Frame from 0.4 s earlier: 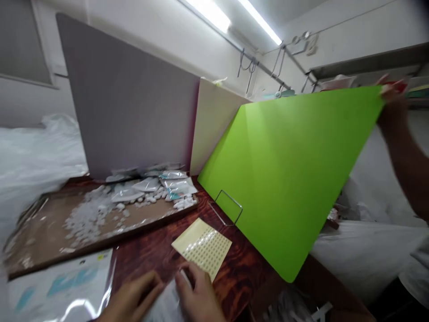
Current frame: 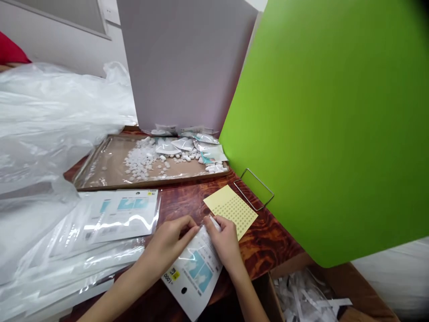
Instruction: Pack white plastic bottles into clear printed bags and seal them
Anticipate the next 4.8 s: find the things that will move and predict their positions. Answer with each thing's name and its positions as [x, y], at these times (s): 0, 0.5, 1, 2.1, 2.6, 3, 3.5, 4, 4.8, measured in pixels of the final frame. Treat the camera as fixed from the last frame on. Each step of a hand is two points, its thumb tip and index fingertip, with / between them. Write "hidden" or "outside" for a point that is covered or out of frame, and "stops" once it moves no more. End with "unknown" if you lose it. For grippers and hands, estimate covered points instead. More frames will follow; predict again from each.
clear printed bag containing white bottles: [196, 271] [178, 276] [168, 286] [170, 283] [165, 276] [165, 272] [166, 272] [171, 271] [171, 264]
left hand: [200, 227]/[196, 236] [194, 228]/[188, 241] [193, 238]/[191, 248] [202, 231]/[201, 227] [178, 221]/[178, 223] [179, 221]/[180, 225] [179, 225]/[181, 228] [180, 223]/[181, 225] [190, 222]/[193, 219]
right hand: [205, 217]/[210, 234] [201, 234]/[196, 233] [213, 264]/[208, 270] [187, 281]/[182, 280] [177, 281]/[176, 255] [168, 283]/[166, 295] [171, 291]/[164, 307] [160, 321]/outside outside

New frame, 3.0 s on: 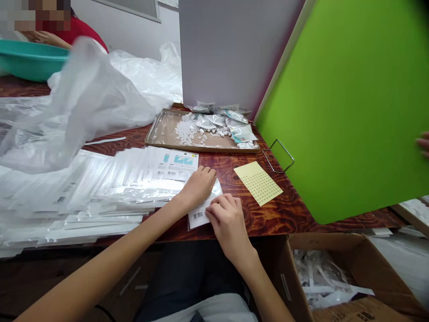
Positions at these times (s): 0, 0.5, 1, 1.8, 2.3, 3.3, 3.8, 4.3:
clear printed bag containing white bottles: [204, 205] [205, 204] [209, 205] [210, 198] [212, 196] [216, 225] [221, 227] [221, 216]
left hand: [214, 176]/[214, 180] [214, 179]/[214, 183] [214, 178]/[214, 181] [224, 176]/[225, 175] [189, 220]/[196, 217] [200, 189]/[197, 187] [200, 194]/[193, 192] [200, 193]/[196, 194]
right hand: [208, 209]/[207, 216] [211, 212]/[207, 219] [205, 225]/[202, 230] [214, 234]/[207, 229] [221, 240]/[231, 219] [234, 193]/[234, 198] [243, 194]/[238, 202] [246, 192]/[241, 194]

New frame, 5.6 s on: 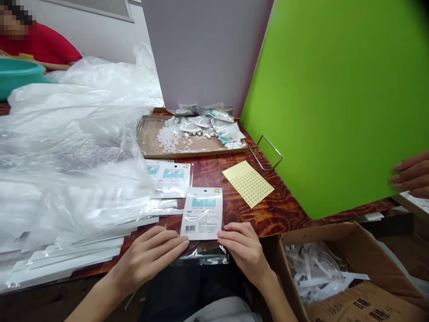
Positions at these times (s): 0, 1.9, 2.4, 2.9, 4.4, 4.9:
clear printed bag containing white bottles: [202, 216] [200, 222] [205, 223] [207, 222] [206, 190] [208, 204]
right hand: [226, 241]/[217, 240] [223, 229]/[225, 225] [224, 231]/[227, 240] [230, 227]/[228, 237] [293, 188]/[293, 183] [413, 178]/[373, 166]

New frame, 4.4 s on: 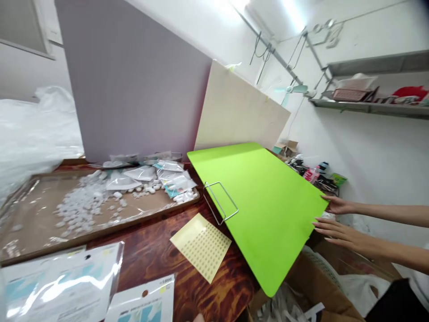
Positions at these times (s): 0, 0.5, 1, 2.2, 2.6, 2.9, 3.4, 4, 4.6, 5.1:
clear printed bag containing white bottles: [142, 306] outside outside outside outside outside outside outside outside outside
right hand: [249, 257]/[248, 247] [316, 226]/[295, 220] outside outside/[147, 316] outside/[146, 319] outside/[145, 320] outside/[192, 287] outside outside outside

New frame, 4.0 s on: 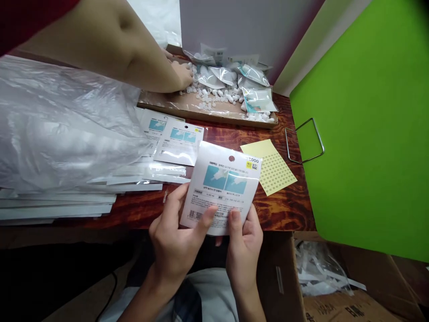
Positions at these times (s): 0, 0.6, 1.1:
left hand: [212, 205]/[192, 186] [200, 204]/[198, 193] [198, 203]/[189, 218]
right hand: [235, 208]/[228, 208] [248, 207]/[231, 213] [237, 205]/[226, 202]

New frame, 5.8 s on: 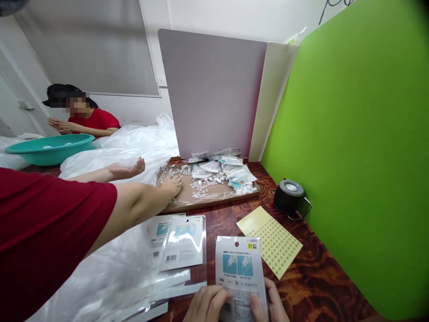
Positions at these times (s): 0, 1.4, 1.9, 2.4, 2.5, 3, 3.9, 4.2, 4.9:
clear printed bag containing white bottles: hidden hidden hidden [244, 282] [245, 278] [247, 281] [243, 273] [243, 267] [234, 296]

